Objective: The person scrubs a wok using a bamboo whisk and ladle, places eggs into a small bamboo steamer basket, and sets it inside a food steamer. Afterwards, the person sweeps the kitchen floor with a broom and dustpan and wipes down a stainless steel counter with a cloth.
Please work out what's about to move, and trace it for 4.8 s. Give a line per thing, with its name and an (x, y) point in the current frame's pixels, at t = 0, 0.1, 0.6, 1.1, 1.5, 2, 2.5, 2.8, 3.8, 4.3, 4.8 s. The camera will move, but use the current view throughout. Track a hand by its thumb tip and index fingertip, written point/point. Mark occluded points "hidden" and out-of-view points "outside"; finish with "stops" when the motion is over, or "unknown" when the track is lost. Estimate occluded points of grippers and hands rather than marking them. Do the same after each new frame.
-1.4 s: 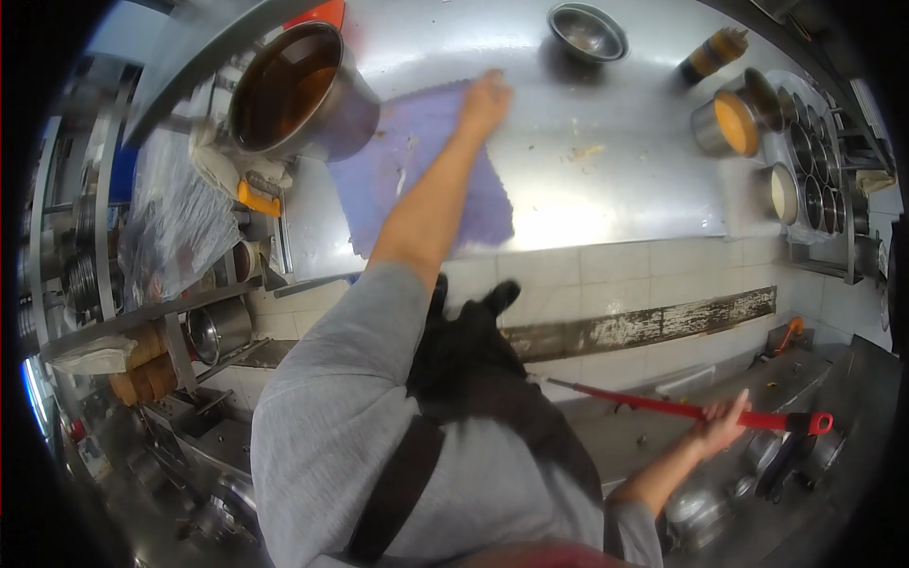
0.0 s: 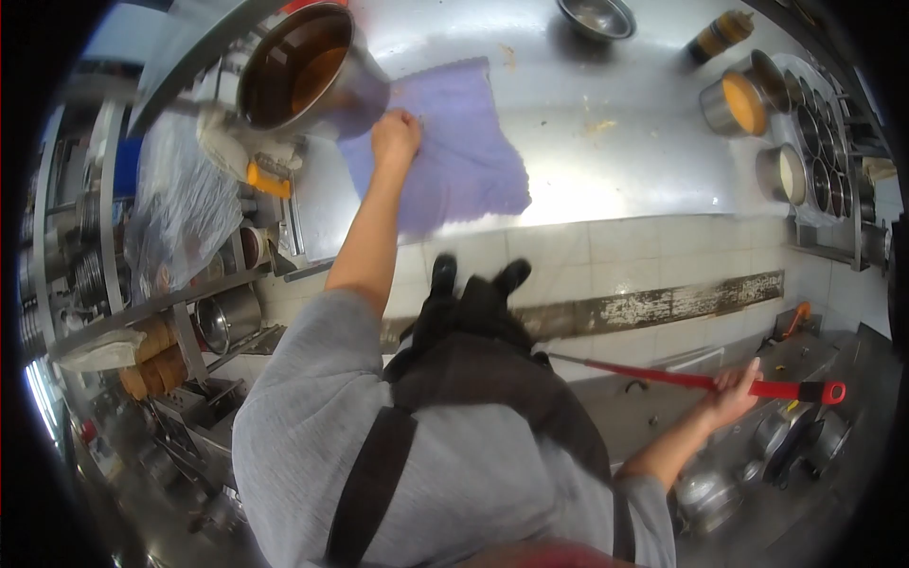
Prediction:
red long-handled broom: (665, 376) (663, 378) (662, 377) (667, 374) (669, 376) (667, 374) (663, 379) (666, 417) (669, 393) (700, 428) (702, 460)
left hand: (414, 114)/(409, 117) (456, 99)/(450, 103) (557, 225)/(547, 187) (595, 135)/(569, 107) (580, 123)/(548, 97) (506, 202)/(499, 171) (482, 132)/(471, 104) (495, 148)/(489, 120) (501, 197)/(508, 173) (536, 207)/(542, 184) (625, 303)/(636, 284)
right hand: (759, 358)/(743, 378) (759, 360)/(742, 379) (760, 360)/(745, 378) (762, 353)/(748, 372) (765, 356)/(752, 376) (766, 354)/(752, 373) (779, 373)/(762, 392) (772, 450)/(751, 465) (774, 415)/(763, 423) (777, 447)/(763, 456) (761, 488)/(751, 494)

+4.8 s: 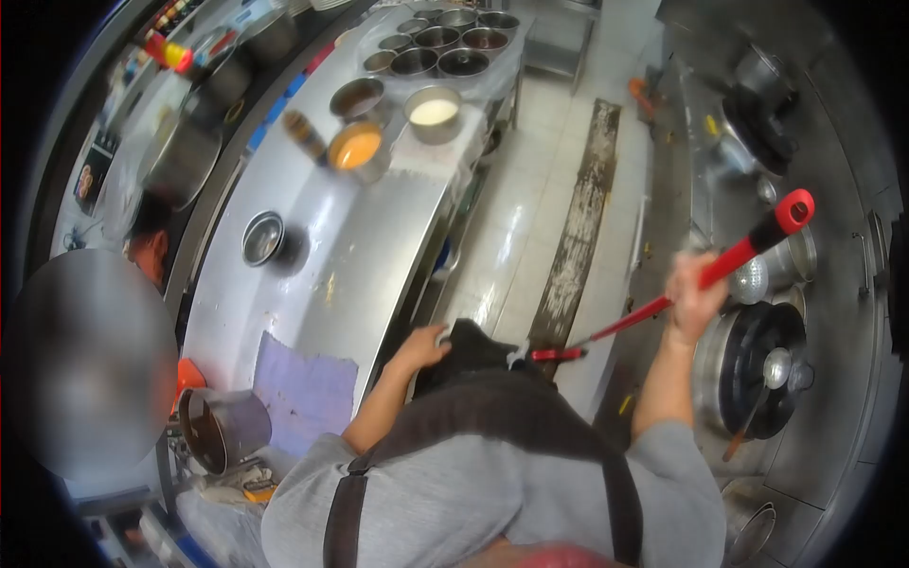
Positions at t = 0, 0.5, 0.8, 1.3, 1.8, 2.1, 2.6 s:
red long-handled broom: (646, 311) (657, 237) (708, 229) (707, 268) (706, 234) (685, 248) (691, 213)
left hand: (447, 341)/(444, 321) (502, 250)/(503, 248) (570, 205)/(575, 199) (722, 273)/(727, 262) (715, 262)/(715, 252) (701, 261)/(695, 242) (578, 326)/(574, 324)
right hand: (686, 252)/(691, 268) (686, 163)/(688, 181) (772, 165)/(764, 182) (730, 283)/(741, 296) (496, 506)/(485, 506) (568, 519)/(560, 519) outside

